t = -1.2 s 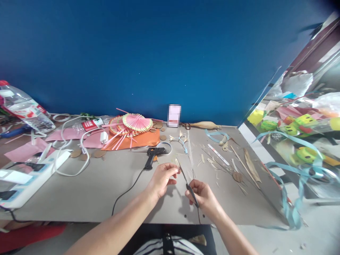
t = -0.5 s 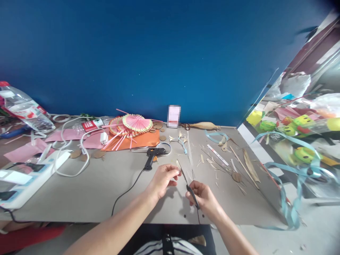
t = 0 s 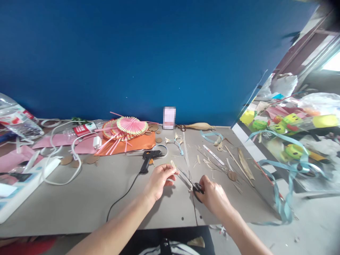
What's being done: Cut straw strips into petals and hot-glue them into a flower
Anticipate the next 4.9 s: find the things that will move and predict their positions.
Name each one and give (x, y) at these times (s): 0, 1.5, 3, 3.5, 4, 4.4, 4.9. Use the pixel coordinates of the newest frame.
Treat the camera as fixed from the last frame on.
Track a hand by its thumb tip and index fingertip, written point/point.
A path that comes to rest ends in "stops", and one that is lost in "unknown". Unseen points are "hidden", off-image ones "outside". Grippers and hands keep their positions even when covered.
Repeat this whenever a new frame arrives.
black-handled scissors: (192, 185) (199, 191) stops
short pale straw petal: (173, 165) (180, 162) (181, 167) (184, 168) (182, 167) (179, 164) (181, 162)
long straight straw strip: (239, 166) (239, 166) (239, 166) (239, 166) (239, 166) (238, 160) (204, 171)
left hand: (176, 169)/(174, 172) (182, 166)/(179, 167) (182, 171)/(181, 173) (183, 174)/(182, 176) (181, 172)/(180, 174) (179, 169)/(177, 171) (182, 167)/(179, 169)
right hand: (198, 191)/(201, 188) (216, 161)/(212, 160) (181, 167)/(186, 179) (206, 163)/(202, 165) (219, 155)/(217, 156) (233, 153)/(236, 154) (194, 158)/(191, 160)

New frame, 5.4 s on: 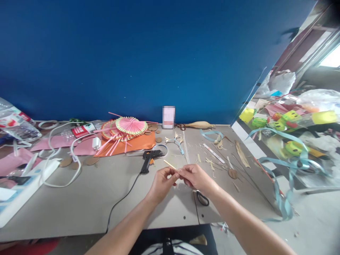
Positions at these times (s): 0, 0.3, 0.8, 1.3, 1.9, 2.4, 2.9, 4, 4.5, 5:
short pale straw petal: (182, 165) (183, 168) (184, 173) (189, 170) (185, 169) (185, 165) hidden (178, 158) (182, 157) (178, 155)
long straight straw strip: (190, 179) (191, 185) (210, 168) (192, 180) (189, 178) (189, 176) (196, 180) (237, 158) stops
left hand: (181, 173)/(180, 176) (181, 180)/(180, 182) (180, 181)/(177, 186) (184, 176)/(183, 180) (182, 174)/(180, 177) (182, 171)/(181, 176) (181, 173)/(180, 176) (177, 163)/(175, 163) (181, 160)/(181, 160) (176, 157)/(178, 157)
right hand: (177, 169)/(183, 178) (180, 173)/(184, 187) (204, 152)/(202, 166) (183, 174)/(184, 186) (182, 176)/(182, 185) (181, 167)/(182, 181) (189, 167)/(193, 183) (223, 171)/(221, 171) (219, 176)/(217, 176) (205, 166)/(204, 167)

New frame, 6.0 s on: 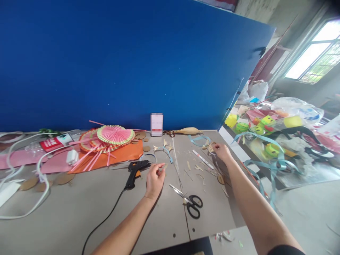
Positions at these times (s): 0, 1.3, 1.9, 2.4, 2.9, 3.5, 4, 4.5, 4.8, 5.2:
curled tan husk strip: (210, 147) (211, 147) (213, 146) (203, 155) (213, 165) (190, 183) (215, 150) stops
thin pale husk sliver: hidden hidden hidden hidden hidden hidden (177, 196) (171, 173) (162, 173) (159, 179)
right hand: (213, 147)/(213, 148) (213, 146)/(215, 146) (216, 141)/(218, 142) (208, 167)/(204, 168) (255, 152)/(259, 154) (184, 190)/(187, 191) (214, 138)/(220, 141) (177, 171)/(174, 173) (172, 188)/(173, 193) (172, 198)/(165, 197)

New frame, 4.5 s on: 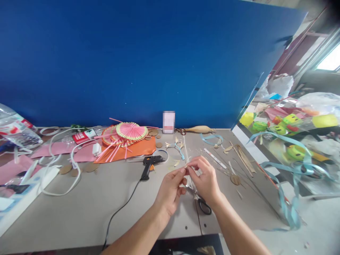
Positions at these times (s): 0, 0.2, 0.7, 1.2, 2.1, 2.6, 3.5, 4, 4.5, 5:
black-handled scissors: (200, 202) (200, 202) (200, 202) (200, 202) (200, 202) (199, 198) (198, 195) (199, 192) (195, 190) (195, 188)
thin pale husk sliver: (184, 168) (175, 168) (173, 173) (178, 179) (174, 175) (177, 175) (167, 180) (170, 176) (172, 178) (170, 179)
left hand: (186, 169)/(190, 168) (181, 173)/(181, 173) (175, 175)/(175, 175) (172, 173)/(173, 168) (178, 180)/(178, 184) (180, 181)/(180, 185) (167, 181)/(168, 186) (171, 177)/(172, 176) (173, 179)/(175, 178) (176, 175)/(174, 178)
right hand: (190, 167)/(187, 169) (185, 182)/(185, 187) (185, 191)/(178, 190) (185, 192)/(189, 197) (179, 192)/(183, 199) (184, 185)/(183, 182) (208, 202)/(208, 201) (207, 198)/(206, 200) (195, 194)/(198, 196) (194, 192)/(198, 194)

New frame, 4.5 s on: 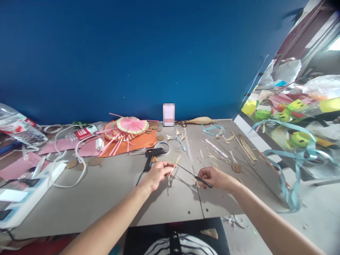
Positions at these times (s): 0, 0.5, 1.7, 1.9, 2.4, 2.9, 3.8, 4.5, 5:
black-handled scissors: (195, 178) (195, 176) (197, 168) (208, 152) (205, 170) hidden hidden (209, 176) (209, 176)
thin pale husk sliver: (173, 169) (172, 169) (174, 164) (175, 164) hidden hidden (178, 159) (180, 159) (181, 162)
left hand: (174, 169)/(176, 168) (177, 166)/(176, 168) (181, 158)/(181, 160) (179, 155)/(178, 158) (176, 161)/(177, 162) (184, 167)/(183, 162) (178, 157)/(177, 161) (181, 159)/(179, 167) (180, 163)/(179, 163)
right hand: (197, 182)/(200, 184) (195, 180)/(199, 183) (197, 173)/(202, 175) (208, 155)/(212, 157) (208, 174)/(212, 176) (196, 167)/(193, 159) (185, 156)/(181, 156) (184, 158)/(183, 161) (187, 159)/(184, 163)

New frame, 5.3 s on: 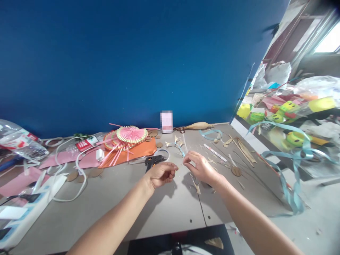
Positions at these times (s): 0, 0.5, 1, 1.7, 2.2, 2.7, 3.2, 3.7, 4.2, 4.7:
thin pale husk sliver: (178, 167) (180, 170) (179, 169) (179, 170) (177, 168) (176, 164) (177, 169) (177, 170) (178, 161) (178, 159)
left hand: (178, 169)/(175, 168) (179, 171)/(179, 174) (177, 172)/(176, 173) (176, 172)/(176, 177) (174, 171)/(174, 172) (174, 164)/(174, 162) (181, 171)/(180, 174) (180, 171)/(179, 174) (181, 162)/(179, 159) (178, 157)/(178, 159)
right hand: (187, 162)/(185, 166) (185, 169)/(183, 172) (184, 166)/(184, 171) (184, 172)/(184, 174) (185, 164)/(183, 166) (182, 166)/(180, 171) (180, 168)/(178, 171) (181, 170)/(179, 171) (181, 162)/(181, 164) (181, 160)/(180, 158)

